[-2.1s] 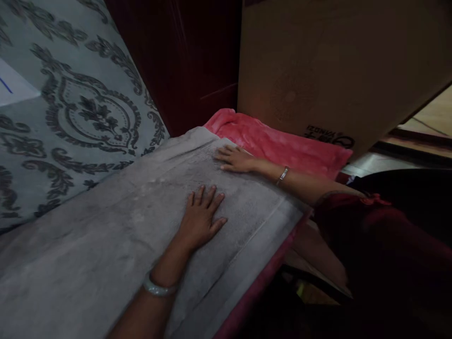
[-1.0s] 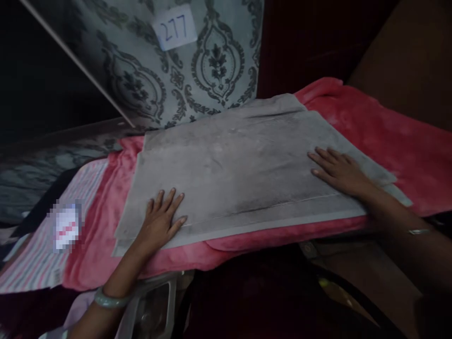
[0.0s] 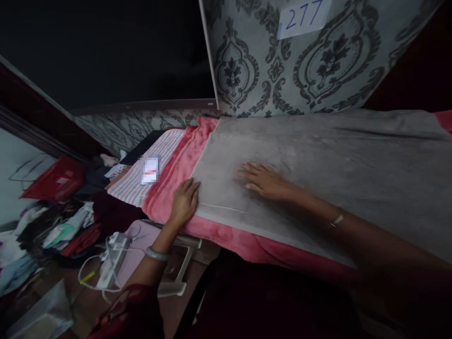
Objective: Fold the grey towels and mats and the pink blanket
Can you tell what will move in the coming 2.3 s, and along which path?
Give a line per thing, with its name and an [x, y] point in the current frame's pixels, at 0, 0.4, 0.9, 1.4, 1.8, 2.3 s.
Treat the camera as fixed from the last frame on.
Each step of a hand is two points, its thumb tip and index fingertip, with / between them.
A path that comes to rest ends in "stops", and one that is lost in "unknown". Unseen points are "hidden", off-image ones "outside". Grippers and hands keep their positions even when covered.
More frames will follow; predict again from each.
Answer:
small grey towel with woven band: [307, 181] [289, 178] [275, 174] [286, 175] [298, 178] [308, 180]
left hand: [196, 192]/[201, 183] [187, 188]/[189, 182] [185, 187]/[186, 189] [185, 187]/[185, 188] [183, 185]/[185, 184] [247, 145]/[243, 136]
right hand: [244, 187]/[235, 175] [218, 216]/[206, 205] [201, 200]/[193, 188] [214, 190]/[210, 178] [226, 197]/[219, 185] [285, 168]/[281, 156]

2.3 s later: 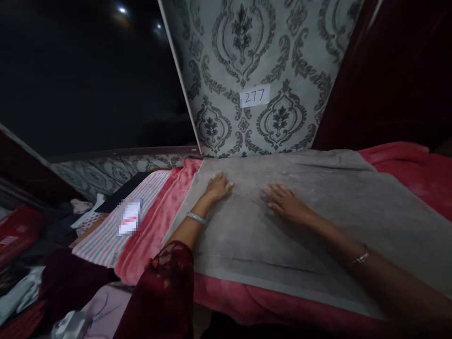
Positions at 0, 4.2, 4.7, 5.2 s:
small grey towel with woven band: [290, 215] [298, 220] stops
left hand: [231, 184]/[226, 176] [183, 205]/[179, 213] unknown
right hand: [267, 204]/[262, 192] outside unknown

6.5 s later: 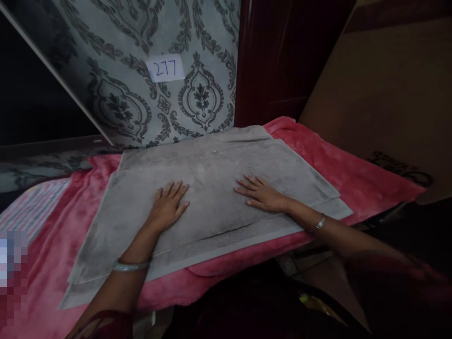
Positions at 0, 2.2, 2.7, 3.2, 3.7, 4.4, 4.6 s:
small grey towel with woven band: [212, 193] [218, 195] [196, 195] [216, 191] [231, 189] stops
left hand: [186, 202]/[187, 186] [76, 286]/[93, 259] [56, 265]/[72, 259] unknown

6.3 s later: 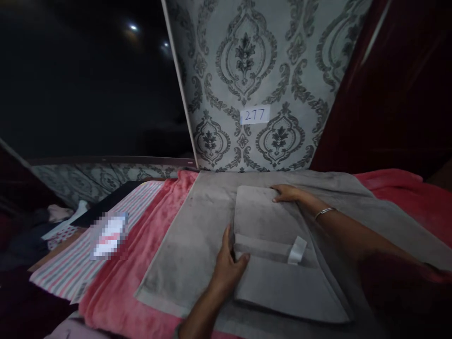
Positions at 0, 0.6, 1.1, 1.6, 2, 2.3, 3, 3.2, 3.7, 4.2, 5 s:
small grey towel with woven band: [293, 243] [289, 236] [231, 234] [228, 232] [230, 232] [230, 231] [230, 231] [230, 230] [230, 233] [236, 235] [236, 235]
left hand: [249, 256]/[229, 224] [250, 269]/[251, 232] [169, 241]/[173, 226] [216, 266]/[215, 263] [212, 276]/[216, 272] [211, 282]/[217, 279] [214, 284]/[220, 279] [214, 285]/[219, 281] [238, 284]/[234, 248] [209, 218]/[211, 207] [206, 211]/[203, 199]
right hand: [273, 201]/[268, 191] [279, 189]/[283, 187] [223, 195]/[222, 187] [238, 190]/[237, 190] [239, 193]/[237, 189] [239, 194]/[234, 189] [240, 192]/[236, 190] [240, 193]/[237, 191] [232, 194]/[235, 187] [217, 200]/[219, 186] [259, 225]/[257, 211]

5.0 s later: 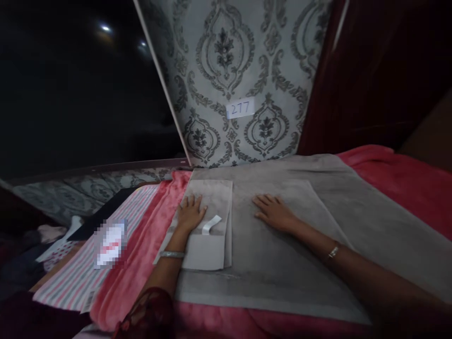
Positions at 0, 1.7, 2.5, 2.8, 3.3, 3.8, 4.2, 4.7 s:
small grey towel with woven band: [240, 224] [218, 228] [216, 225] [217, 222] [217, 222] [212, 219] [283, 249] [281, 247]
left hand: [204, 208]/[199, 197] [187, 195]/[197, 203] [191, 208]/[191, 209] [190, 212]/[186, 203] [188, 217]/[176, 210] [188, 217]/[185, 196] [255, 274]/[248, 243] [224, 200]/[211, 196]
right hand: [256, 213]/[252, 201] [194, 214]/[194, 205] [257, 207]/[254, 203] [257, 209]/[253, 204] [247, 218]/[246, 205] [238, 217]/[242, 193] [315, 219]/[297, 197] [298, 214]/[294, 206]

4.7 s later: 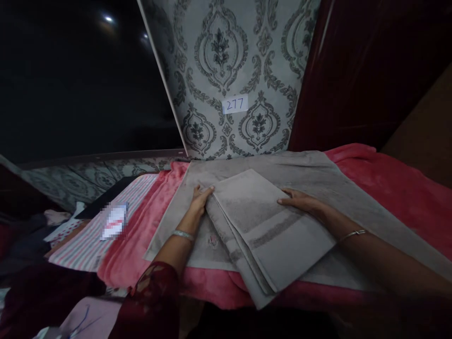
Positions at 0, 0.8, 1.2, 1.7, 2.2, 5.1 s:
small grey towel with woven band: [263, 228] [255, 204] stops
right hand: [278, 200]/[276, 194] [265, 197]/[263, 186] [263, 234]/[260, 214] [278, 236]/[270, 220] [281, 234]/[276, 233] [295, 194]/[300, 186]

